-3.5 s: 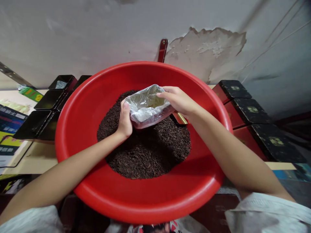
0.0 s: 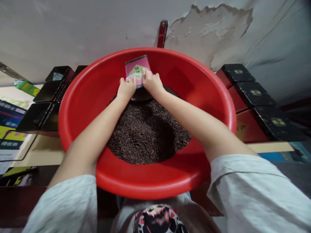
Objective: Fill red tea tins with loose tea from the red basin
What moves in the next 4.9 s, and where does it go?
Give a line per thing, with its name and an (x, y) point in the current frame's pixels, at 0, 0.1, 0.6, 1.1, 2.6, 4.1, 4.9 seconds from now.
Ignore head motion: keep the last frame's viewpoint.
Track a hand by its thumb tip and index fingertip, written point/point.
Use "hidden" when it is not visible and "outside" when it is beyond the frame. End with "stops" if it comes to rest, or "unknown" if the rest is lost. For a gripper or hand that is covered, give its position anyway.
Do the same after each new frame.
red tea tin: (138, 72) (137, 73) (140, 82) (142, 95) (141, 92) (142, 95) (142, 95)
clear plastic liner bag: (139, 85) (138, 87) (140, 96) (142, 110) (139, 104) (140, 108) (140, 108)
left hand: (131, 83)/(134, 74) (129, 86)/(131, 76) (128, 94)/(130, 83) (135, 112)/(135, 101) (144, 121)/(148, 120) (144, 132)/(152, 129) (139, 154)/(144, 152)
right hand: (147, 77)/(143, 70) (146, 80)/(142, 74) (148, 90)/(145, 85) (152, 104)/(149, 100) (145, 109)/(146, 92) (152, 102)/(146, 93) (151, 103)/(146, 93)

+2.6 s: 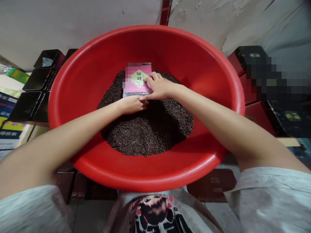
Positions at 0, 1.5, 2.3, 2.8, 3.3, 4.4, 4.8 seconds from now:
left hand: (141, 113)/(147, 112) (142, 125)/(150, 121) (136, 146)/(141, 145) (145, 118)/(147, 116) (117, 102)/(114, 104) (141, 111)/(150, 116) (137, 152)/(151, 151)
right hand: (142, 100)/(144, 81) (150, 92)/(143, 82) (149, 94)/(144, 82) (150, 92)/(143, 81) (153, 98)/(142, 81) (150, 94)/(143, 80) (152, 95)/(143, 80)

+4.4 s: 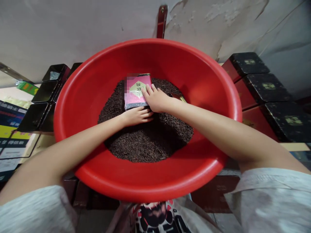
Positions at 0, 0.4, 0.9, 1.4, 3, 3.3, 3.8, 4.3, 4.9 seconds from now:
red tea tin: (138, 91) (137, 91) (138, 91) (138, 91) hidden (138, 91) (138, 91) (139, 87) (143, 103)
clear plastic liner bag: (137, 105) (137, 105) (137, 105) (137, 105) hidden (138, 105) (136, 105) (138, 90) (144, 97)
left hand: (142, 118)/(150, 122) (139, 159)/(152, 157) (140, 132)/(149, 131) (152, 160)/(160, 153) (119, 114)/(118, 116) (148, 133)/(142, 121) (148, 139)/(158, 140) (149, 114)/(160, 115) (147, 100)/(147, 76)

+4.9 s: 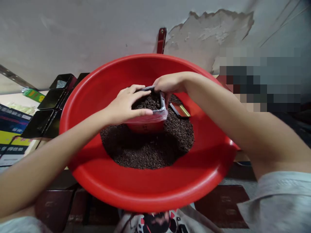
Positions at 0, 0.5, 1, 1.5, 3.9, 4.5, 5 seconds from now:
red tea tin: (147, 111) (153, 110) (141, 111) (144, 113) (141, 112) stops
clear plastic liner bag: (148, 106) (153, 109) (139, 108) (144, 109) (139, 103) stops
left hand: (153, 109)/(152, 87) (149, 136)/(145, 88) (146, 130)/(120, 93) (148, 130)/(123, 97) (141, 120)/(121, 94) stops
right hand: (157, 95)/(150, 102) (165, 97)/(156, 104) (141, 103)/(138, 107) (136, 110)/(137, 119) (150, 73)/(149, 79) (127, 95)/(131, 94) (157, 126)/(157, 117)

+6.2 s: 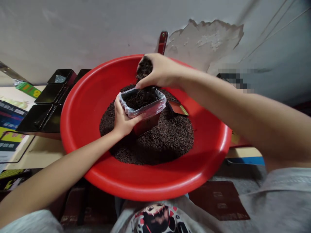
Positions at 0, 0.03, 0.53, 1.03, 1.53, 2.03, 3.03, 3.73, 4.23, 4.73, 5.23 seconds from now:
red tea tin: (144, 111) (144, 111) (142, 110) (143, 109) (142, 110) (156, 114) (151, 109) (149, 108) (150, 109) (152, 109) (159, 111)
clear plastic liner bag: (142, 102) (142, 102) (142, 103) (142, 101) (141, 103) (156, 113) (150, 106) (150, 103) (150, 103) (152, 104) (159, 110)
left hand: (145, 119)/(124, 93) (145, 119)/(124, 93) (145, 117)/(124, 93) (146, 118)/(124, 93) (147, 119)/(124, 93) (153, 137)/(140, 95) (151, 130)/(133, 91) (150, 123)/(130, 89) (147, 124)/(131, 88) (150, 126)/(132, 95) (150, 131)/(144, 96)
right hand: (139, 89)/(141, 77) (137, 93)/(136, 80) (137, 92)/(136, 88) (144, 78)/(139, 84) (142, 91)/(140, 82) (165, 98)/(160, 93) (146, 123)/(145, 99) (143, 96)/(151, 107) (144, 95)/(145, 105) (156, 93)/(163, 104) (173, 101)/(178, 113)

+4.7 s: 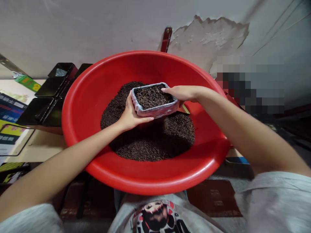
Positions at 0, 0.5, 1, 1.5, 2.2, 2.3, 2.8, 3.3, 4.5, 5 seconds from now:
red tea tin: (155, 104) (162, 106) (155, 102) (160, 114) (156, 119) (155, 118) (158, 123) (161, 126) stops
clear plastic liner bag: (155, 100) (162, 106) (154, 101) (159, 97) (155, 112) (154, 113) (157, 115) (160, 103) (151, 111) (154, 110)
left hand: (152, 122)/(135, 90) (152, 126)/(147, 91) (144, 115)/(138, 89) (156, 113)/(143, 93) (150, 133)/(138, 102) (151, 136)/(138, 104) (150, 135)/(144, 122) (143, 102)/(141, 100) (129, 125)/(136, 97) unknown
right hand: (158, 88)/(166, 101) (176, 97)/(181, 109) (171, 94)/(173, 100) (172, 85)/(180, 92) (166, 91)/(160, 85) (169, 90)/(162, 97) (170, 101)/(166, 99) (184, 82)/(175, 78) (168, 141)/(154, 107) (153, 112)/(162, 115)

